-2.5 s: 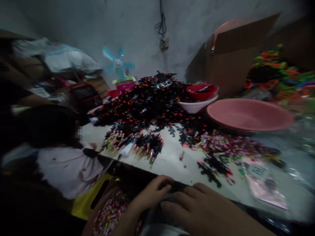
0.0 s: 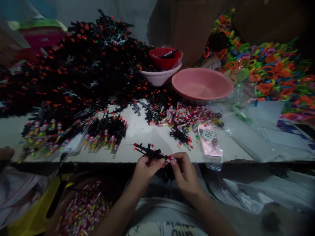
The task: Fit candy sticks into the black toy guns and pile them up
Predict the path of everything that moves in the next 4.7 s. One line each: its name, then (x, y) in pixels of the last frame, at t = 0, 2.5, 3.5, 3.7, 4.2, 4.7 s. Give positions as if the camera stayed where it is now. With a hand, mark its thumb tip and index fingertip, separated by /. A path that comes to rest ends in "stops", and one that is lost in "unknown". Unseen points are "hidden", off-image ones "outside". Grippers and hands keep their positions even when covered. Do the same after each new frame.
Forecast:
black toy gun: hidden hidden (158, 147) (151, 144) (144, 143) (145, 147)
candy stick with pink cap: hidden hidden (173, 128) (177, 130) (166, 150) (164, 150)
right hand: (174, 161)/(172, 159) (179, 148)/(178, 143) (174, 127)/(175, 126) (173, 131)/(174, 129) (165, 151)/(161, 145) (165, 152)/(166, 152)

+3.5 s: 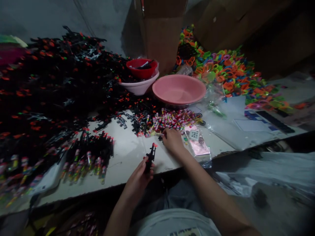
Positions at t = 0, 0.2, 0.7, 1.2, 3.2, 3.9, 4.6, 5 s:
black toy gun: (150, 160) (142, 159) (135, 160) (136, 164) (75, 152) hidden hidden hidden
candy stick with pink cap: (162, 136) (166, 138) (158, 163) (157, 162) (75, 164) hidden hidden hidden
black toy gun: (170, 143) (170, 143) (170, 143) (170, 143) hidden (131, 155) (122, 161) (127, 165)
candy stick with pink cap: hidden hidden hidden hidden hidden (148, 137) (133, 159) (136, 162)
left hand: (148, 163)/(150, 157) (149, 165)/(147, 157) (147, 163)/(144, 159) (151, 166)/(147, 162) (87, 160)/(81, 151) (118, 154)/(120, 152) (124, 159)/(124, 158) (129, 162)/(128, 161)
right hand: (163, 135)/(163, 134) (162, 140)/(162, 138) (158, 164)/(153, 158) (158, 164)/(158, 164) unknown

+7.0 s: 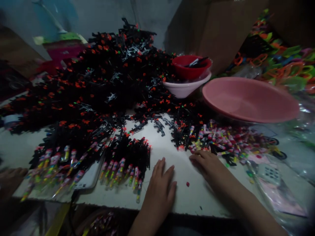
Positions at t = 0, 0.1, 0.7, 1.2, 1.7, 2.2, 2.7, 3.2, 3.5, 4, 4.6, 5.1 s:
bunch of black toy guns: (155, 123) (155, 123) (142, 119) (157, 125) (145, 130) (157, 132) (173, 152) (197, 183) (229, 192) stops
black toy gun: hidden hidden hidden hidden hidden hidden hidden (175, 171) (171, 181) (174, 190) (189, 205) (193, 214)
candy stick with pink cap: hidden hidden hidden hidden hidden hidden hidden hidden hidden (251, 161) (230, 222) (228, 224)
left hand: (173, 182)/(175, 168) (172, 181)/(174, 166) (168, 184)/(170, 165) (169, 173)/(162, 154) (166, 166)/(160, 149) (165, 164)/(156, 146) (169, 155)/(158, 141) (177, 176)/(164, 152) (172, 178)/(159, 158) (168, 190)/(161, 180) (216, 224)/(198, 201) (225, 235)/(202, 208)
right hand: (196, 162)/(189, 158) (194, 159)/(188, 157) (147, 123)/(146, 122) (168, 136)/(165, 134) (134, 131)/(138, 123) (153, 131)/(155, 124) (168, 152)/(170, 147) (185, 159)/(184, 152) (199, 182)/(194, 178) (237, 163)/(236, 159) (233, 228)/(224, 220) (232, 233)/(228, 229)

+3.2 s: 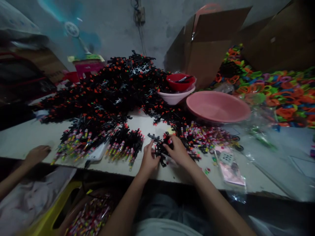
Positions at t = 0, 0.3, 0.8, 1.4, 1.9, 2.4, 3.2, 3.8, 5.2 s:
bunch of black toy guns: (163, 146) (175, 146) stops
black toy gun: (159, 153) (155, 159) (155, 160) (160, 161) (161, 165) (158, 163) hidden hidden hidden
candy stick with pink cap: hidden hidden (200, 140) (181, 171) (180, 172) (175, 175) hidden hidden hidden
black toy gun: hidden hidden hidden hidden hidden hidden (167, 148) (170, 157) (158, 160)
candy stick with pink cap: hidden hidden hidden hidden hidden hidden (198, 147) (178, 163) (171, 170)
left hand: (160, 156)/(153, 140) (156, 156)/(149, 144) (150, 158)/(148, 155) (171, 167)/(166, 162) (174, 171)/(168, 166) (166, 166)/(162, 164) (159, 152)/(163, 142) (166, 165)/(167, 154) (170, 167)/(168, 163)
right hand: (166, 144)/(166, 140) (173, 159)/(170, 156) (192, 141)/(194, 140) (182, 173)/(179, 171) (181, 176)/(180, 175) (174, 173)/(177, 172) (198, 149)/(196, 144) (175, 162)/(174, 158) (172, 174)/(170, 174)

